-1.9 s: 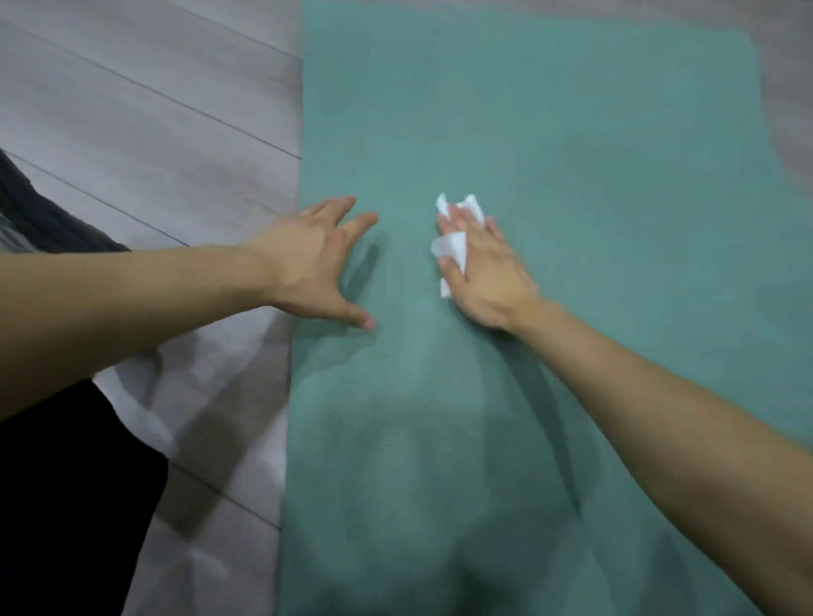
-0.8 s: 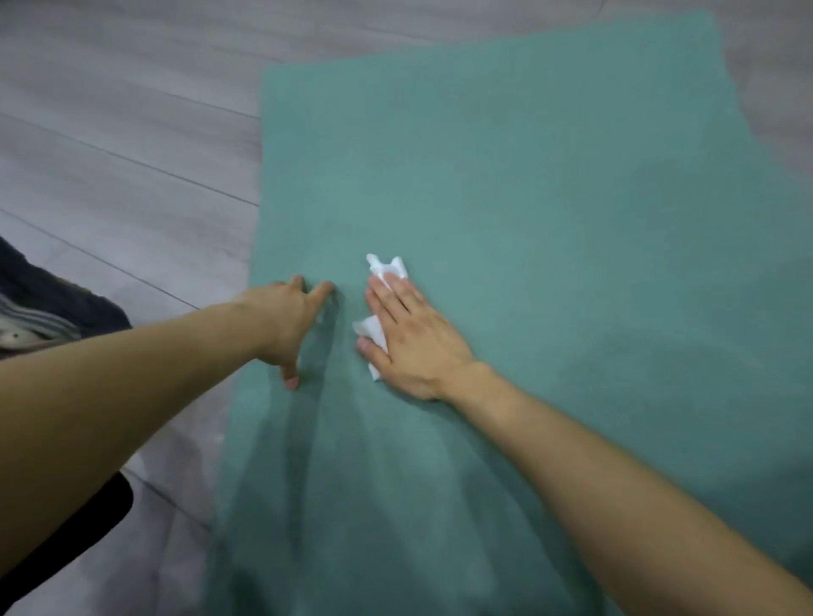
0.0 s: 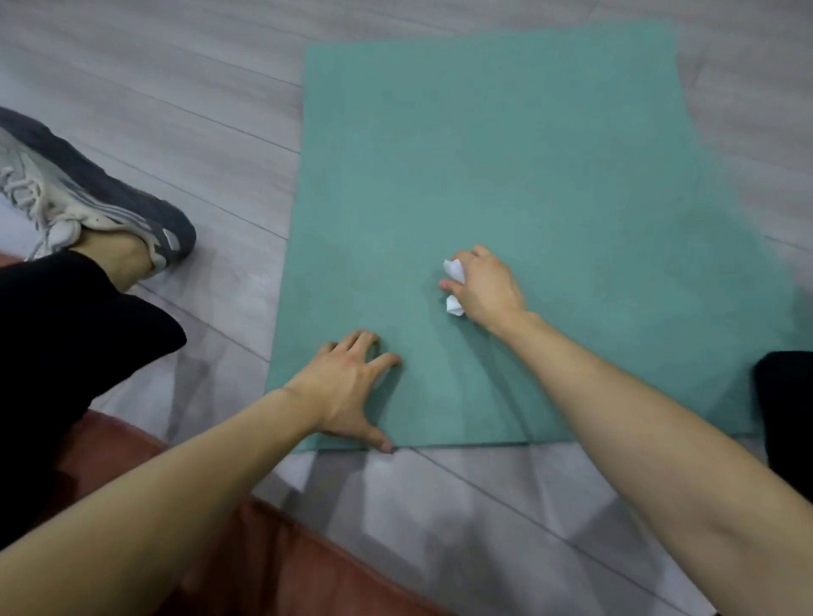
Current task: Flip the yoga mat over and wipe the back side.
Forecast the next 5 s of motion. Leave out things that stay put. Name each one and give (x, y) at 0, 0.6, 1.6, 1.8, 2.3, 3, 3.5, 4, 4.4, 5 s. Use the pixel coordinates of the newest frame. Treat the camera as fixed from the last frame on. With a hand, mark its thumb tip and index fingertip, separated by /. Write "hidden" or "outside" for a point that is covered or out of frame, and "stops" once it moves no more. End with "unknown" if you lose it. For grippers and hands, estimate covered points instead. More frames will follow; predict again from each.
white wet wipe: (455, 286) (487, 349) (423, 291) (455, 206) (361, 246) (534, 191) (575, 207) (564, 248) (485, 275) (607, 216)
green yoga mat: (508, 222) (510, 231) (454, 248) stops
left hand: (396, 448)/(394, 356) (383, 433)/(396, 423) (348, 351)/(344, 271) (365, 310)/(350, 223) (367, 306)/(358, 232) (369, 305)/(356, 226) (434, 307)/(408, 233) (457, 327)/(424, 245) (453, 332)/(471, 239) (455, 329)/(485, 238)
right hand: (445, 282)/(458, 272) (512, 359)/(478, 328) (435, 298)/(425, 283) (469, 211)/(462, 201) (367, 271)/(356, 269) (541, 198)/(527, 204) (581, 211)/(570, 216) (567, 256)/(548, 257) (490, 287)/(481, 282) (613, 222)/(591, 224)

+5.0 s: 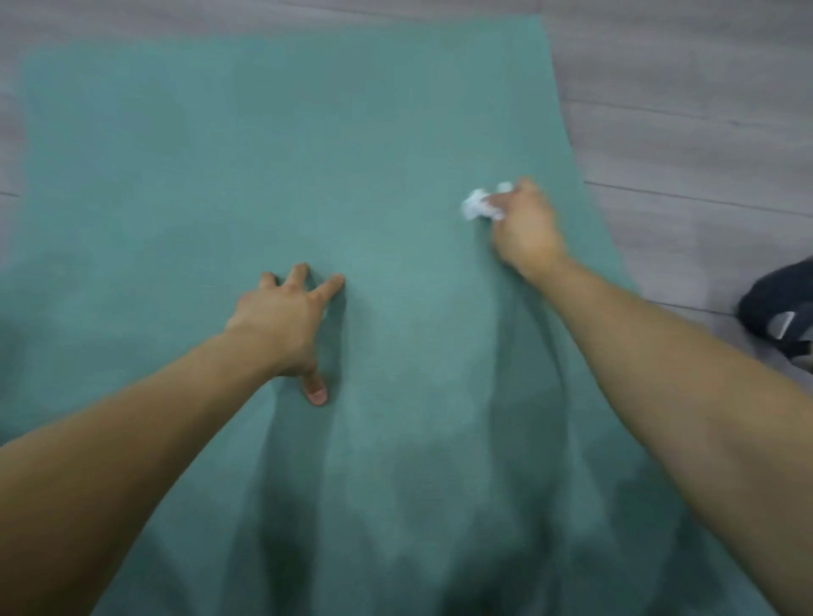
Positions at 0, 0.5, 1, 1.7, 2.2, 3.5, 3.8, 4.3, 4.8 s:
white wet wipe: (483, 205) (542, 213) (564, 187) (570, 189) (605, 265) (402, 336) (448, 231) (521, 158) (518, 136)
left hand: (331, 410)/(344, 269) (395, 404)/(382, 279) (462, 373)/(451, 260) (467, 372)/(460, 251) (471, 373)/(461, 250) (296, 397)/(306, 365) (394, 279)/(388, 253) (516, 280)/(446, 192) (519, 276)/(447, 190)
right hand: (491, 212)/(469, 215) (551, 220)/(533, 208) (570, 198)/(562, 193) (581, 202)/(578, 196) (618, 273)/(602, 262) (474, 361)/(413, 338) (495, 245)/(455, 235) (526, 169)/(515, 170) (526, 148)/(512, 146)

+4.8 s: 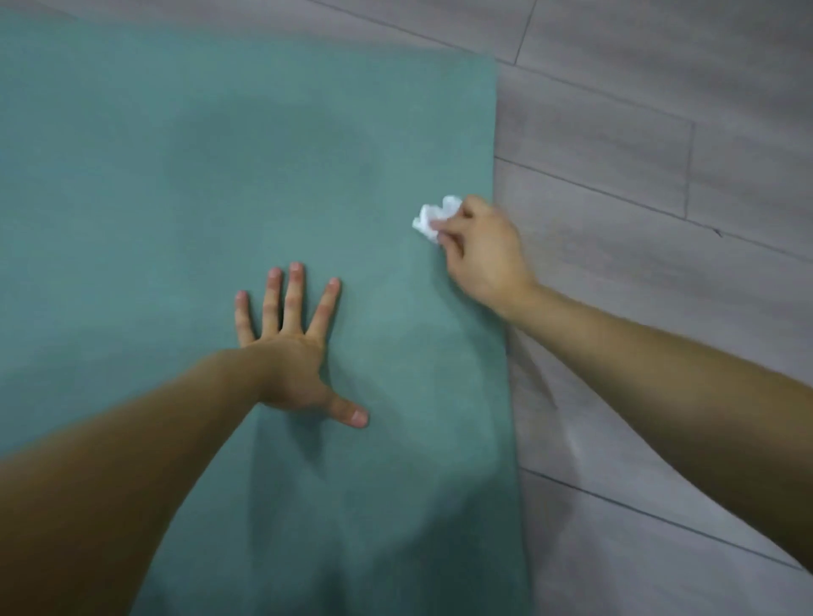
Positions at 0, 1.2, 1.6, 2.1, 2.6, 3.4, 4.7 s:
white wet wipe: (436, 218) (448, 197) (416, 199) (432, 196) (425, 206) (70, 281) (92, 214)
left hand: (375, 423)/(331, 276) (348, 423)/(298, 286) (266, 450)/(174, 323) (265, 450)/(171, 324) (100, 407)/(91, 345) (78, 398)/(69, 349) outside
right hand: (442, 236)/(429, 227) (454, 206)/(442, 196) (417, 209)/(418, 202) (437, 211)/(437, 202) (432, 215)/(434, 212) (71, 297)/(77, 288) (92, 221)/(102, 216)

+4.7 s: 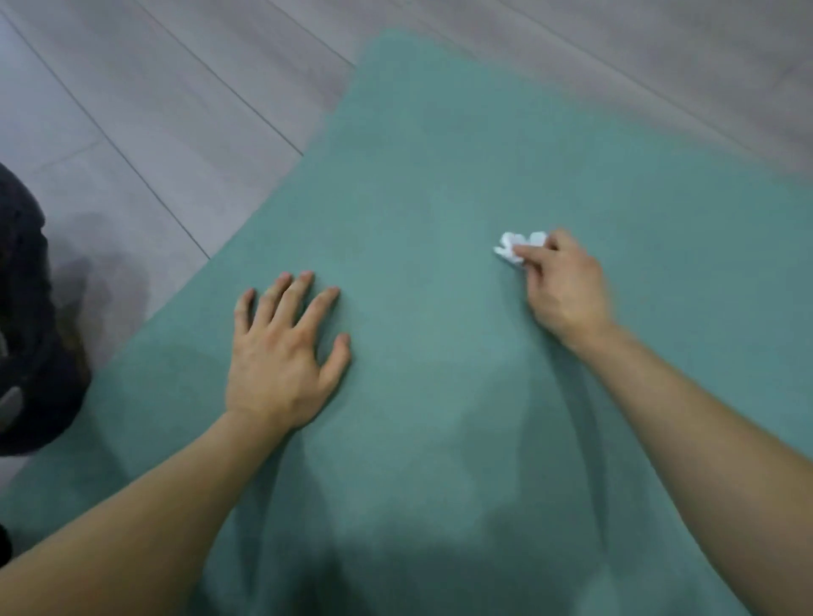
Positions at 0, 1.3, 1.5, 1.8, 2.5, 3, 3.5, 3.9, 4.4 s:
white wet wipe: (518, 246) (396, 200) (296, 251) (345, 138) (340, 122) (308, 136) (317, 145) (347, 132) (373, 156)
left hand: (340, 335)/(324, 293) (285, 303)/(271, 255) (284, 307)/(267, 262) (280, 309)/(265, 259) (376, 307)/(254, 227) (378, 303)/(257, 230) (379, 300)/(257, 228) (381, 302)/(260, 228) (442, 283)/(321, 211)
right hand: (525, 254)/(514, 248) (392, 201)/(392, 202) (304, 264)/(281, 251) (352, 150)/(345, 153) (354, 123)/(338, 122) (326, 133)/(317, 138) (336, 140)/(330, 144) (353, 123)/(360, 126) (377, 146)/(384, 152)

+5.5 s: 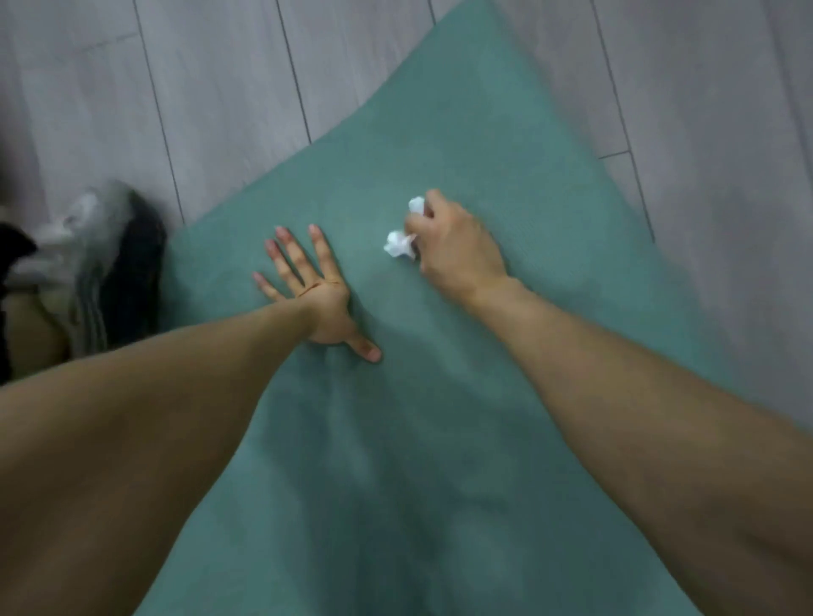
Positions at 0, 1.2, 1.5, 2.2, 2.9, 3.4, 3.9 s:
white wet wipe: (403, 238) (423, 383) (404, 190) (467, 276) (469, 488) (468, 526) (467, 477)
left hand: (393, 359)/(305, 229) (392, 360)/(311, 227) (390, 358)/(311, 226) (411, 424)/(385, 386) (406, 430)/(381, 393) (409, 426)/(382, 390) (410, 423)/(385, 387)
right hand: (416, 240)/(424, 239) (444, 387)/(423, 371) (424, 191)/(420, 189) (477, 284)/(475, 281) (478, 473)/(464, 465) (499, 541)/(471, 518) (488, 493)/(468, 474)

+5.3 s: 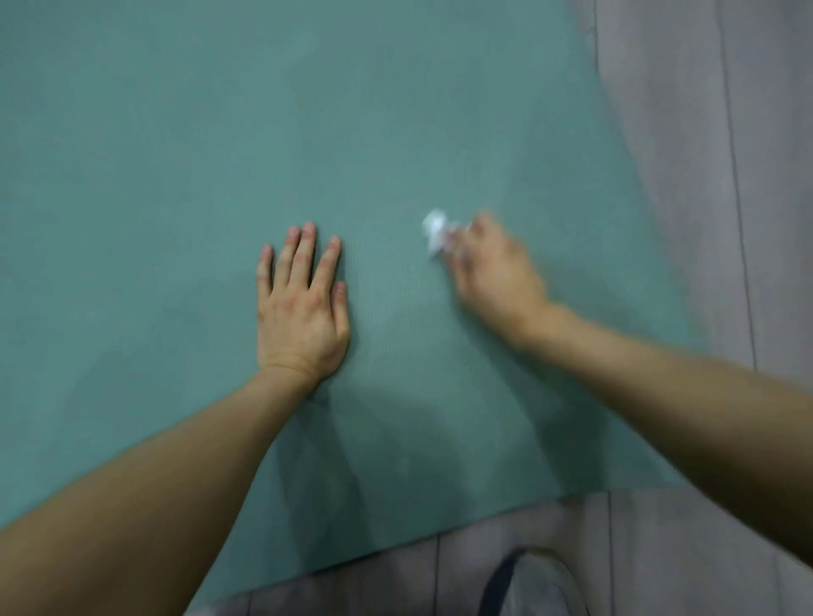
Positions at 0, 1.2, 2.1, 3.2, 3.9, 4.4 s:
white wet wipe: (440, 232) (538, 398) (617, 298) (567, 354) (535, 389) (540, 379)
left hand: (337, 279)/(328, 235) (395, 371)/(390, 305) (431, 404)/(455, 304) (434, 407)/(460, 305) (434, 404)/(458, 312) (433, 404)/(457, 317)
right hand: (438, 243)/(441, 232) (555, 411)/(546, 392) (634, 304)/(631, 290) (591, 396)/(578, 339) (575, 424)/(530, 384) (539, 404)/(542, 390)

